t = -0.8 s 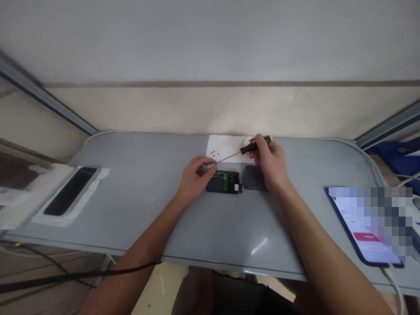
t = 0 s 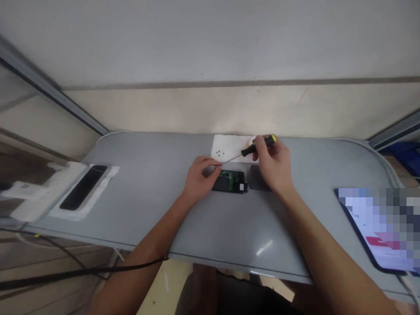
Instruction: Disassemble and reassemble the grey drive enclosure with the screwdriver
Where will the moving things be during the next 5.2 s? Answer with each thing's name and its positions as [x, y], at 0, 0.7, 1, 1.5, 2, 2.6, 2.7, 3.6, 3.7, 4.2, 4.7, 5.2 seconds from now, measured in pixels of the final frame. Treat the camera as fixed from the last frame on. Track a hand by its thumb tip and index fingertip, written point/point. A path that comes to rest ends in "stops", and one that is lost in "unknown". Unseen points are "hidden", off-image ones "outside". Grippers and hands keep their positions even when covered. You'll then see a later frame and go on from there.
black and yellow screwdriver: [251, 150] [245, 154] [243, 155] [236, 154] [230, 149] [234, 151] [235, 152] [238, 154] [238, 152] [248, 154] [275, 187] [265, 178]
grey enclosure cover: [262, 178] [262, 178] [262, 178] [262, 178] [262, 178] [262, 178] [262, 178] [262, 178] [262, 178] [262, 178] [267, 181] [253, 185]
left hand: [219, 167]/[222, 167] [212, 164]/[218, 167] [214, 167]/[222, 172] [216, 170]/[222, 172] [217, 170]/[222, 173] [217, 169]/[222, 172] [216, 169]/[222, 172] [216, 169]/[222, 172] [216, 169]/[221, 171] [217, 169]/[223, 172] [220, 191]/[224, 164] [219, 193]/[223, 166]
right hand: [257, 135]/[254, 148] [244, 145]/[245, 151] [243, 145]/[245, 152] [229, 150]/[234, 155] [219, 138]/[220, 134] [229, 133]/[242, 136] [239, 126]/[241, 134] [238, 125]/[242, 141] [240, 126]/[237, 135] [233, 147]/[223, 139] [274, 195]/[263, 177] [257, 190]/[249, 177]

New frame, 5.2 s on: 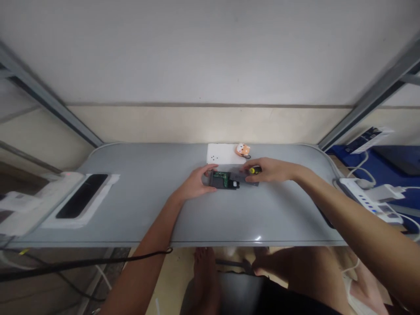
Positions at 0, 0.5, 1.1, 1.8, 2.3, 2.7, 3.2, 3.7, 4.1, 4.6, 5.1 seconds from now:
black and yellow screwdriver: [253, 171] [235, 178] [251, 155] [227, 171] [241, 164] [240, 156] [239, 156] [243, 154] [263, 154] [261, 157] [259, 151]
enclosure base with green circuit board: [224, 180] [217, 179] [228, 183] [227, 185] [233, 184] [231, 178] [229, 173] [229, 172] [230, 170] stops
grey enclosure cover: [244, 176] [226, 177] [229, 180] [227, 184] [234, 182] [231, 177] [229, 168] [228, 168] [229, 166] [232, 168] [233, 168]
left hand: [217, 190]/[218, 167] [219, 192]/[216, 166] [219, 195]/[220, 170] [220, 200]/[224, 177] [228, 200]/[226, 175] [221, 177]/[222, 175] [220, 165]/[220, 172] [220, 172]/[220, 165] [226, 169]/[227, 161] [233, 170]/[237, 167] [232, 171]/[238, 171]
right hand: [248, 180]/[240, 173] [234, 186]/[226, 180] [264, 143]/[253, 150] [236, 164]/[231, 162] [249, 152]/[240, 158] [244, 149]/[240, 155] [243, 149]/[239, 156] [253, 145]/[246, 153] [269, 145]/[269, 149] [268, 146]/[267, 151] [267, 143]/[265, 148]

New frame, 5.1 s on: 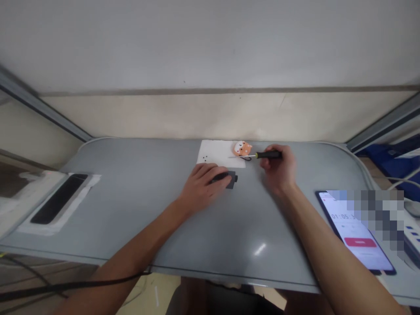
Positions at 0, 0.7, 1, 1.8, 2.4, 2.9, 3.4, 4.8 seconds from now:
black and yellow screwdriver: [262, 155] [230, 160] [241, 162] [238, 171] [239, 170] [240, 169] [241, 168] [229, 162]
enclosure base with green circuit board: [224, 181] [220, 181] [221, 183] [220, 183] [220, 182] [221, 182] [220, 182] [216, 187]
grey enclosure cover: [225, 177] [220, 175] [221, 177] [220, 177] [220, 176] [221, 176] [220, 176] [216, 196]
left hand: [223, 180]/[230, 182] [204, 185]/[207, 174] [201, 180]/[204, 171] [200, 179]/[205, 178] [203, 179]/[207, 179] [204, 179]/[206, 181] [203, 181]/[204, 183] [204, 176]/[207, 176]
right hand: [273, 145]/[270, 152] [234, 159]/[230, 157] [252, 157]/[248, 157] [251, 165]/[249, 168] [251, 165]/[247, 167] [254, 164]/[249, 167] [255, 163]/[251, 166] [234, 162]/[230, 160]

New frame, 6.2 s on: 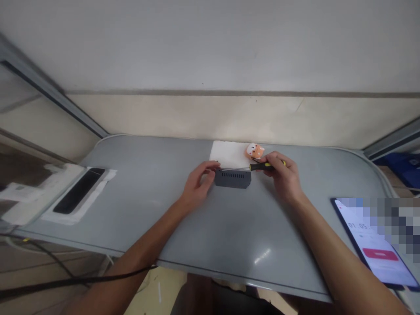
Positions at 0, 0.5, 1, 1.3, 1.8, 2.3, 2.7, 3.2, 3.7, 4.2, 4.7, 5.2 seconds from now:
black and yellow screwdriver: [257, 166] [256, 165] [256, 161] [246, 164] [251, 160] [277, 160] [276, 162] [277, 164] [276, 164] [281, 160] [293, 151] [279, 186]
enclosure base with green circuit board: [233, 178] [233, 178] [233, 177] [231, 178] [230, 176] [231, 176] [233, 176] [235, 178] [236, 177] [235, 176] [236, 176] [239, 184]
left hand: [214, 171]/[220, 167] [214, 176]/[219, 169] [214, 178]/[221, 173] [209, 176]/[219, 172] [207, 177]/[217, 170] [204, 174]/[215, 166] [229, 174]/[237, 165] [237, 179]/[245, 170] [234, 179]/[245, 170] [233, 179]/[241, 163] [228, 172]/[226, 164] [229, 172]/[229, 175]
right hand: [266, 155]/[262, 163] [266, 155]/[261, 164] [266, 152]/[259, 161] [249, 159]/[246, 163] [257, 154]/[253, 158] [288, 153]/[290, 158] [285, 155]/[287, 160] [285, 155]/[287, 161] [284, 155]/[287, 160] [290, 152]/[292, 159] [307, 136]/[302, 150] [272, 173]/[287, 189]

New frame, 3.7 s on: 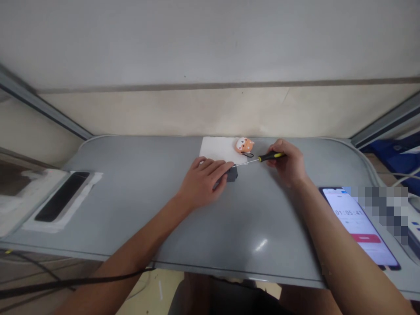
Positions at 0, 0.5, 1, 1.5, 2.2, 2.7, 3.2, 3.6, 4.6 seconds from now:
black and yellow screwdriver: [265, 157] [270, 154] [280, 144] [265, 181] [257, 191] [261, 193] [235, 193] [237, 192] [247, 181]
enclosure base with green circuit board: [224, 173] [222, 173] [223, 173] [227, 180] [224, 186] [224, 186] [223, 182] stops
grey enclosure cover: [226, 175] [223, 174] [223, 173] [227, 179] [224, 184] [224, 184] [223, 180] stops
left hand: [223, 176]/[234, 166] [222, 176]/[229, 159] [217, 169]/[215, 161] [218, 168]/[219, 172] [200, 162]/[207, 161] [203, 166]/[209, 165] [207, 169]/[214, 169] [208, 173]/[215, 174] [211, 200]/[215, 199]
right hand: [272, 148]/[276, 153] [277, 146]/[280, 152] [293, 127]/[290, 143] [258, 168]/[273, 183] [252, 178]/[266, 195] [259, 177]/[272, 195] [234, 182]/[245, 199] [238, 180]/[248, 196] [253, 162]/[256, 178]

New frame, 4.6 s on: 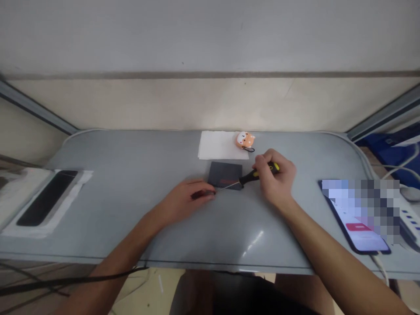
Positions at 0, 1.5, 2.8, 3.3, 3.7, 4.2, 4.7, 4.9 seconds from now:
black and yellow screwdriver: [251, 177] [247, 179] [263, 162] [269, 159] [253, 167] [255, 168] [244, 187] [247, 185]
enclosure base with green circuit board: [226, 177] [226, 177] [226, 177] [225, 178] [212, 189] [207, 186] stops
grey enclosure cover: [225, 175] [225, 175] [225, 175] [225, 176] [213, 187] [208, 184] stops
left hand: [212, 196]/[216, 194] [213, 197]/[214, 199] [206, 152]/[207, 152] [216, 174]/[217, 163] [211, 167]/[215, 168] stops
right hand: [257, 157]/[261, 174] [251, 159]/[257, 175] [271, 146]/[271, 159] [280, 144]/[278, 158] [259, 153]/[261, 167] [260, 152]/[263, 167] [245, 170]/[254, 185] [249, 166]/[257, 182]

